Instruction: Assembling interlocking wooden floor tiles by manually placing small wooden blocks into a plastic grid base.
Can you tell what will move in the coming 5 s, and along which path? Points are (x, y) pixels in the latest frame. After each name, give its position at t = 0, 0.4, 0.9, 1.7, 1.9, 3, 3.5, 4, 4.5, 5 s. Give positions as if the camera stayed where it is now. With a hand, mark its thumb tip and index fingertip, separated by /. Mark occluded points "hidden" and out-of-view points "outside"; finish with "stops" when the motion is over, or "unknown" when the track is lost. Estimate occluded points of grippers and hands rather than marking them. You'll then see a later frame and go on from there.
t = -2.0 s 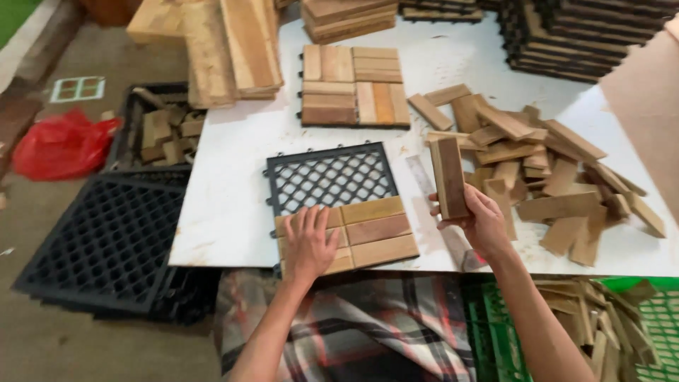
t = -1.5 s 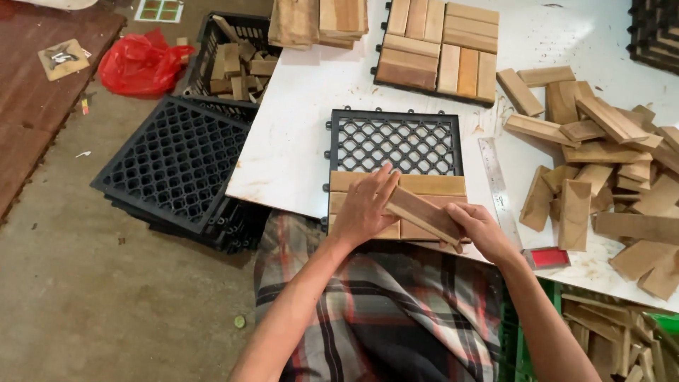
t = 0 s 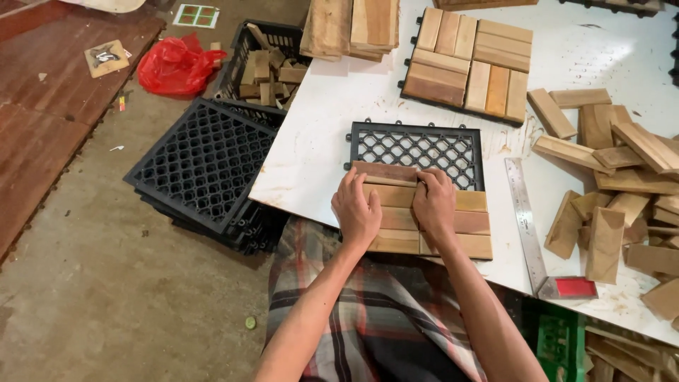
dark reddish-brown wooden slat: (385, 173) (385, 173) (385, 174) (385, 175) (385, 176) (384, 179) (384, 180) (384, 181) (384, 182) (384, 187)
left hand: (373, 193)/(366, 177) (372, 195)/(367, 184) (378, 198)/(375, 195) (378, 200)/(376, 199) (378, 201)/(377, 200) (376, 205)/(376, 204) (376, 206)/(375, 206) (375, 207)/(376, 207) (375, 208)/(375, 208) (375, 211)/(375, 213)
right hand: (421, 185)/(416, 177) (423, 187)/(418, 182) (426, 188)/(418, 183) (423, 188)/(419, 183) (423, 189)/(419, 184) (422, 192)/(419, 188) (422, 193)/(420, 188) (422, 195)/(419, 191) (422, 196)/(419, 192) (422, 200)/(420, 196)

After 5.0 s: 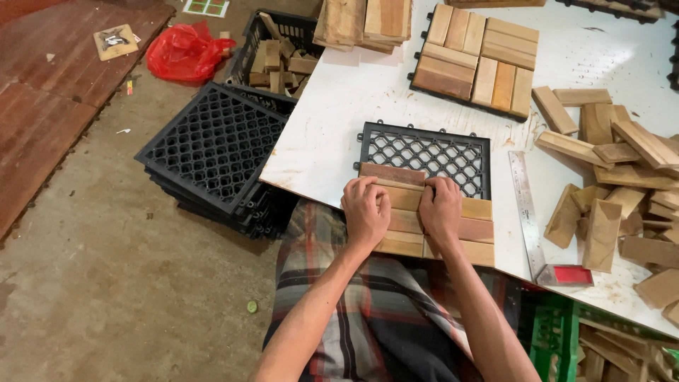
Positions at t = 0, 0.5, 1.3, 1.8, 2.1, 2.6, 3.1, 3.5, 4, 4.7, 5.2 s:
brown wooden slat with dark knot: (601, 237) (601, 237) (601, 237) (601, 237) (600, 234) (503, 202) (467, 210) (444, 216) (468, 197) (460, 197) (462, 200)
left hand: (383, 198)/(383, 199) (384, 201)/(383, 201) (412, 215)/(402, 182) (413, 209)/(396, 179) (416, 208)/(401, 179) (422, 204)/(404, 178) stops
right hand: (428, 190)/(426, 186) (428, 193)/(425, 189) (429, 211)/(432, 196) (495, 206)/(499, 193) (576, 233)/(617, 234) (533, 189)/(477, 190) (475, 198)/(453, 194) (459, 210)/(451, 198) (455, 192)/(453, 184) (447, 192)/(444, 185) (461, 196)/(458, 190)

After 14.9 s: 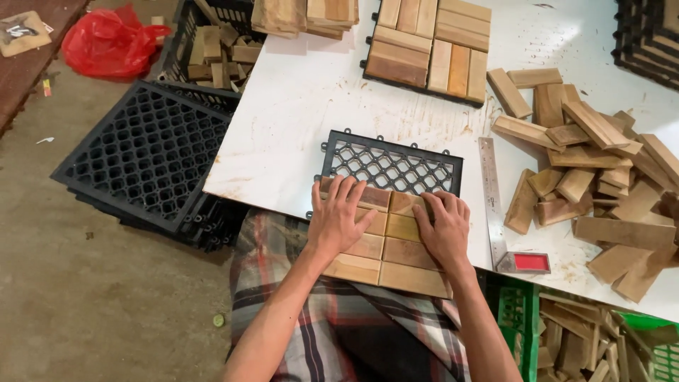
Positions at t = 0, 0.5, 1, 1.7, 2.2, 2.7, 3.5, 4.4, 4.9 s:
brown wooden slat with dark knot: (424, 207) (425, 200) (428, 178) stops
pale striped wooden slat: (527, 132) (527, 132) (527, 132) (533, 130) (522, 138) (451, 173) (388, 146) (363, 147) (361, 145)
black plastic grid base with wooden slats: (389, 211) (390, 205) (393, 184) stops
left hand: (378, 213)/(364, 185) (376, 205)/(363, 179) (379, 182)/(366, 160) (383, 180)/(365, 162) (383, 181)/(365, 163) (382, 179)/(367, 156) (353, 156)/(340, 133) (370, 167)/(358, 147) (369, 171)/(354, 151)
right hand: (417, 207)/(422, 196) (416, 197)/(424, 188) (419, 175)/(425, 168) (534, 167)/(548, 140) (521, 152)/(526, 140) (473, 162)/(453, 193) (425, 149)/(428, 137) (377, 167)/(396, 144) (501, 166)/(525, 137)

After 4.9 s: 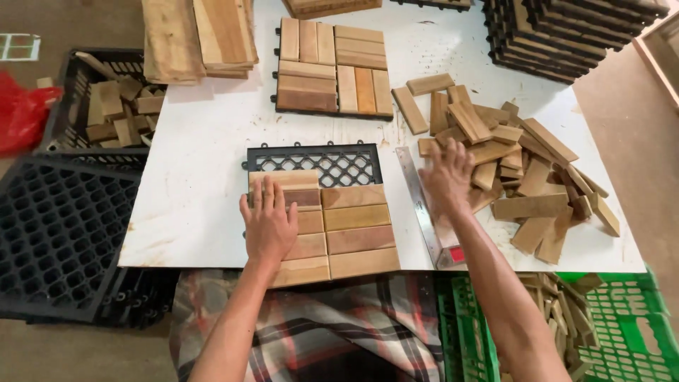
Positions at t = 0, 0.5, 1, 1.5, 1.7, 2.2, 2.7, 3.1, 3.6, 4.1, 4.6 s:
tan wooden slat: (440, 147) (444, 147) (401, 175) (312, 223) (328, 228) (321, 229) (321, 233) (335, 230) (351, 173) (346, 174) (345, 177)
left hand: (296, 203)/(279, 186) (296, 205)/(279, 186) (310, 203)/(291, 182) (332, 235)/(304, 212) (323, 222)/(309, 214) (305, 218)/(301, 217) (331, 240)/(331, 220) (326, 237)/(318, 213) (339, 184)/(329, 162) (321, 175)/(328, 167) (322, 177)/(329, 172)
right hand: (421, 171)/(434, 142) (437, 161)/(434, 140) (408, 158)/(398, 157) (323, 213)/(319, 192) (378, 208)/(381, 182) (336, 248)/(334, 213) (329, 246)/(334, 218) (356, 238)/(359, 213) (376, 178)/(380, 157) (372, 179)/(368, 163) (371, 178)/(367, 168)

